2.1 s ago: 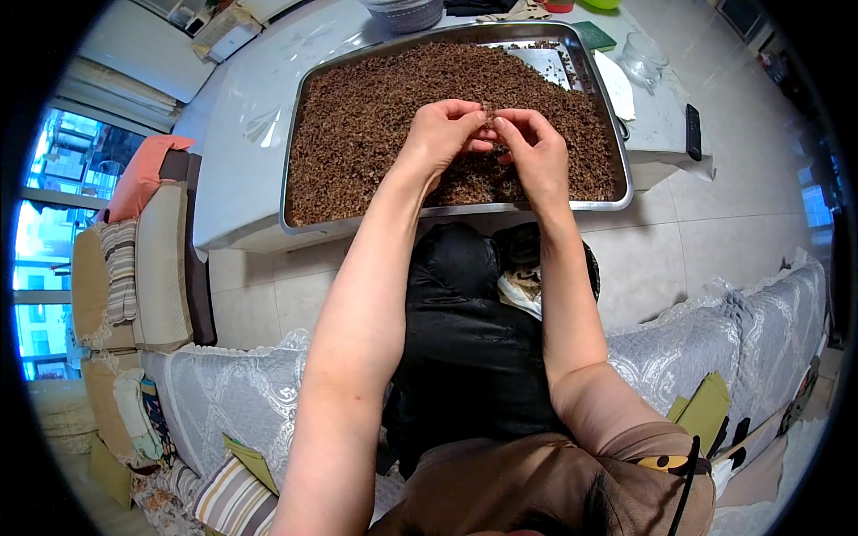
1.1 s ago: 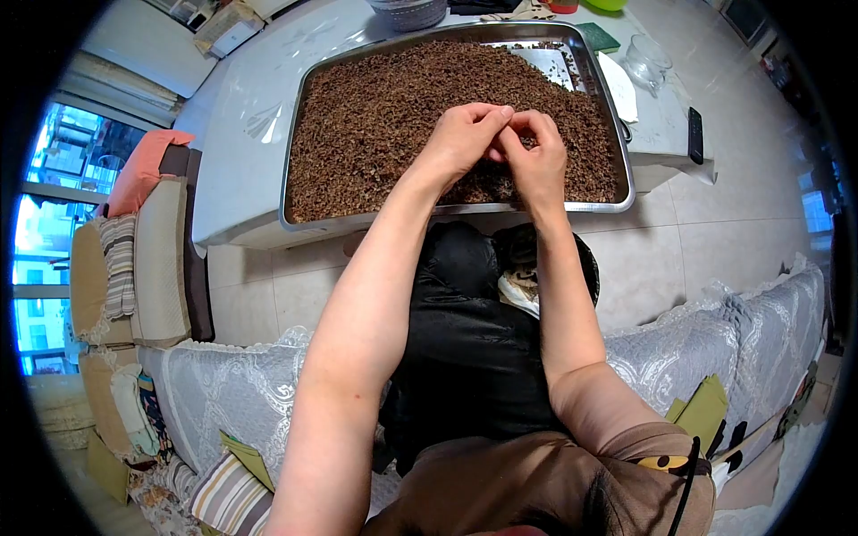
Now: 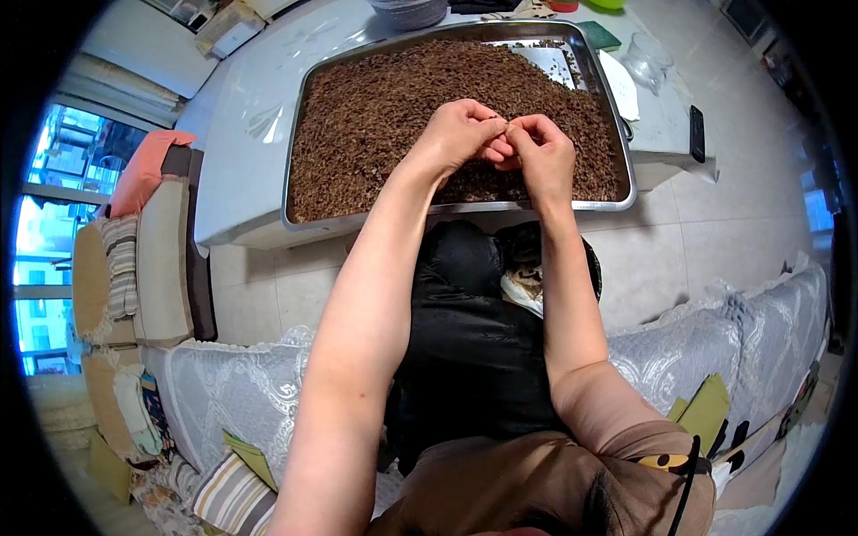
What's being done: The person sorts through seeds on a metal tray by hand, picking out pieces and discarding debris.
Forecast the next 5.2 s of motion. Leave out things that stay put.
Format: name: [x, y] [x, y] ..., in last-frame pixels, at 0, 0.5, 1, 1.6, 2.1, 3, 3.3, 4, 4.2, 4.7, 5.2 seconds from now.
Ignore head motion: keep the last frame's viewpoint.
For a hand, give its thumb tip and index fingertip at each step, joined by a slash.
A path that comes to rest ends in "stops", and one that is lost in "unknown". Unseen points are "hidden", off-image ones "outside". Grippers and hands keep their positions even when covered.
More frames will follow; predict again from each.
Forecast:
small brown seed cluster: [508, 126] [512, 116] [510, 119] [497, 123] [506, 116] [481, 121] [488, 124] hidden hidden hidden hidden
left hand: [504, 117]/[501, 125] [503, 117]/[499, 107] [497, 107]/[503, 111] [484, 98]/[490, 103] [500, 108]/[505, 114] [455, 90]/[493, 99] [457, 89]/[499, 103] [476, 102]/[481, 96] [450, 90]/[455, 87] [457, 98]/[456, 96] [519, 120]/[513, 119]
right hand: [513, 125]/[508, 129] [523, 118]/[519, 123] [522, 115]/[514, 121] [510, 118]/[504, 124] [516, 113]/[508, 118] [539, 207]/[538, 207] [533, 167]/[539, 165] [537, 134]/[537, 130] [536, 158]/[537, 152] [511, 143]/[514, 141] [515, 122]/[519, 123]

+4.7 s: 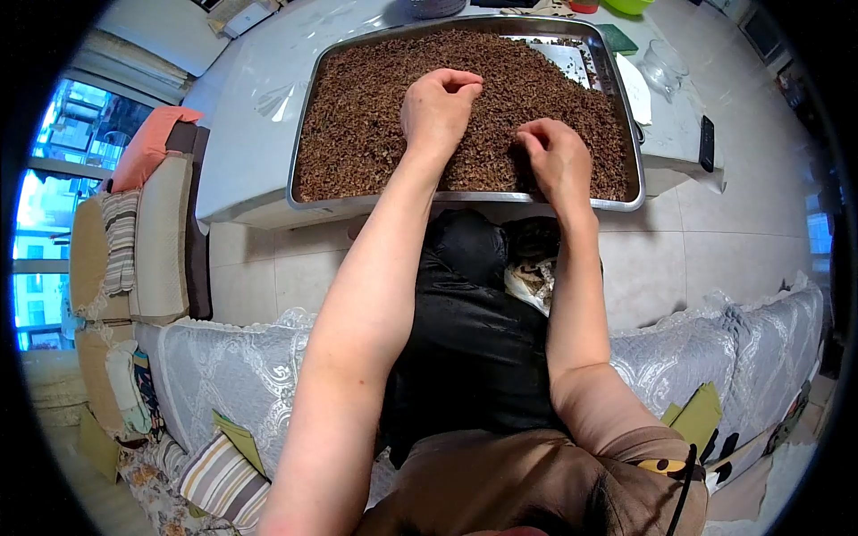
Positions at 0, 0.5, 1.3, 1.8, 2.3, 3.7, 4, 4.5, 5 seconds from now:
small brown seed cluster: hidden hidden [539, 106] [536, 110] [510, 126] hidden [505, 118] hidden hidden
left hand: [475, 86]/[474, 84] [536, 112]/[529, 112] [539, 109]/[538, 119] [534, 110]/[537, 124] [508, 100]/[528, 102] [523, 104]/[532, 112] [498, 96]/[518, 99] [478, 87]/[481, 82] [485, 79]/[478, 86]
right hand: [526, 135]/[529, 133] [531, 115]/[534, 117] [543, 107]/[536, 108] [549, 109]/[534, 112] [566, 117]/[557, 116] [545, 114]/[544, 118] [564, 110]/[561, 112] [581, 214]/[583, 219] [521, 182]/[518, 172]

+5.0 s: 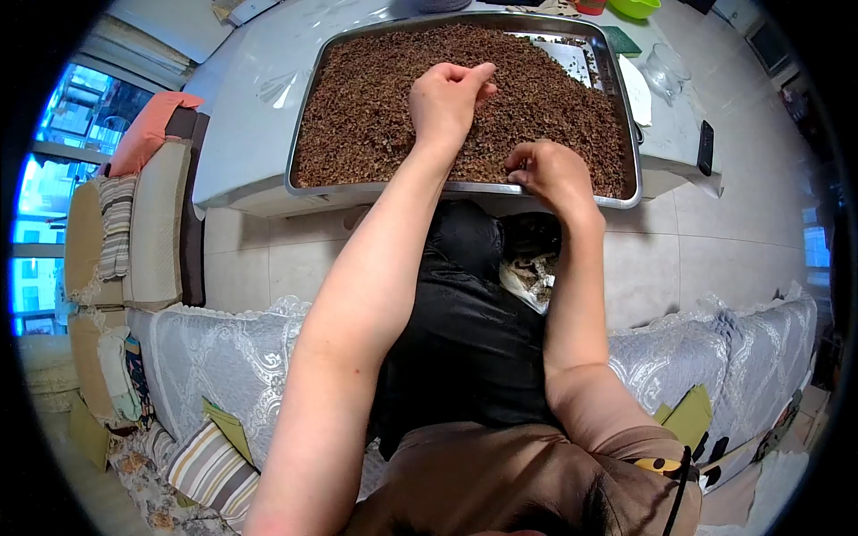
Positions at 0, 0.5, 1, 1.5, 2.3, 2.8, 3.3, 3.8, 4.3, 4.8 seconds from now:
left hand: [488, 72]/[481, 78] [534, 108]/[527, 118] [528, 108]/[526, 114] [530, 103]/[525, 122] [524, 102]/[519, 116] [521, 135]/[514, 141] [489, 173]/[487, 154] [496, 150]/[495, 133] [519, 122]/[517, 122] [539, 120]/[536, 132]
right hand: [519, 174]/[517, 164] [537, 121]/[536, 125] [532, 115]/[532, 113] [550, 109]/[545, 100] [542, 110]/[548, 96] [569, 174]/[567, 171] [516, 176]/[517, 164] [516, 151]/[518, 149] [522, 134]/[525, 133] [541, 118]/[538, 115]

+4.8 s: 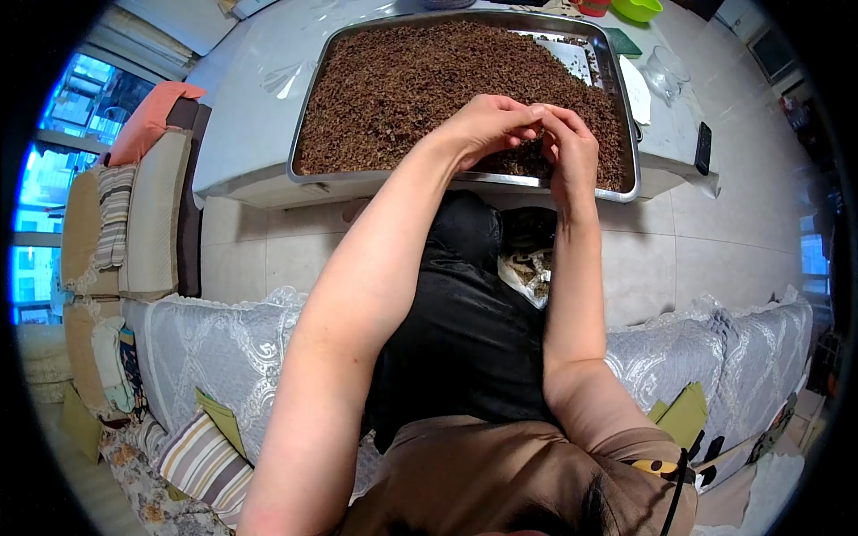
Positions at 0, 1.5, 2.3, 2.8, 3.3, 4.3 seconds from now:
left hand: [541, 112]/[538, 124] [496, 102]/[501, 91] [488, 75]/[489, 74] [530, 110]/[530, 119] [460, 84]/[460, 77] [538, 106]/[540, 116]
right hand: [543, 111]/[540, 108] [575, 196]/[574, 197] [505, 141]/[508, 138] [541, 113]/[539, 117] [564, 190]/[563, 187] [540, 118]/[541, 113]

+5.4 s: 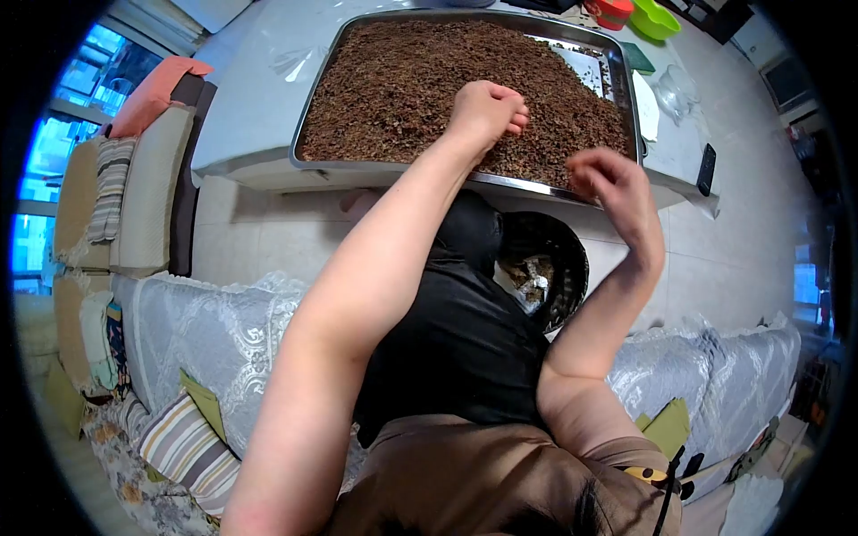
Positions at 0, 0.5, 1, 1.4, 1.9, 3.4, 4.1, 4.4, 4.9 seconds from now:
left hand: [523, 99]/[522, 100] [485, 81]/[493, 96] [519, 100]/[518, 95] [537, 109]/[540, 114] [545, 112]/[554, 118] [517, 96]/[541, 95] [557, 115]/[555, 122] [564, 130]/[559, 137] [556, 115]/[551, 123]
right hand: [580, 169]/[573, 166] [555, 164]/[562, 149] [559, 127]/[562, 128] [547, 122]/[548, 118] [568, 114]/[563, 110] [583, 209]/[582, 205] [565, 124]/[569, 126] [576, 135]/[579, 137] [568, 120]/[569, 123]

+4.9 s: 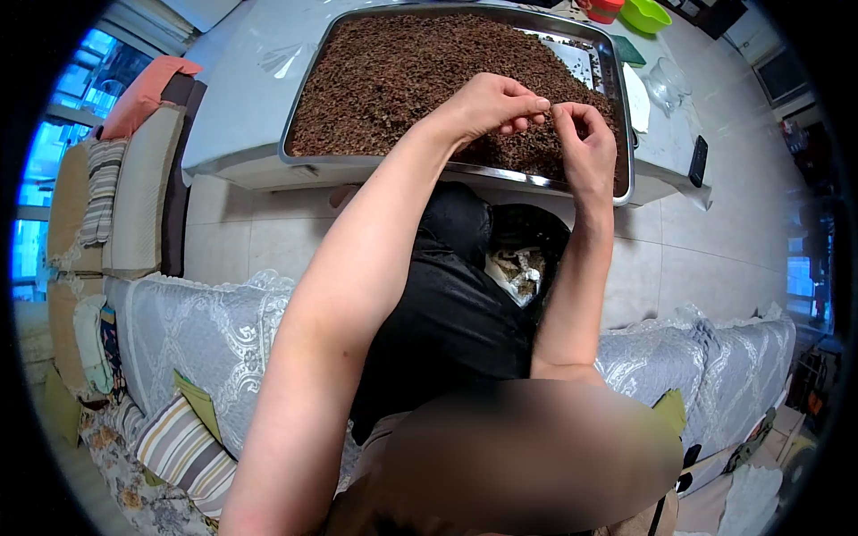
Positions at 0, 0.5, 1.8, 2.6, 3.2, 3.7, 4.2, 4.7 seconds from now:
small brown seed cluster: hidden hidden [547, 108] [556, 109] [543, 110] [530, 109] [517, 109] [516, 117]
left hand: [545, 105]/[540, 114] [482, 83]/[490, 75] [542, 102]/[542, 106] [543, 92]/[550, 104] [538, 102]/[540, 111] [523, 88]/[529, 95] [507, 84]/[539, 91] [508, 91]/[536, 102]
right hand: [557, 110]/[558, 113] [576, 197]/[577, 194] [552, 109]/[551, 111] [571, 106]/[566, 105] [548, 111]/[550, 115] [567, 201]/[567, 199] [554, 109]/[557, 100] [536, 112]/[542, 109]

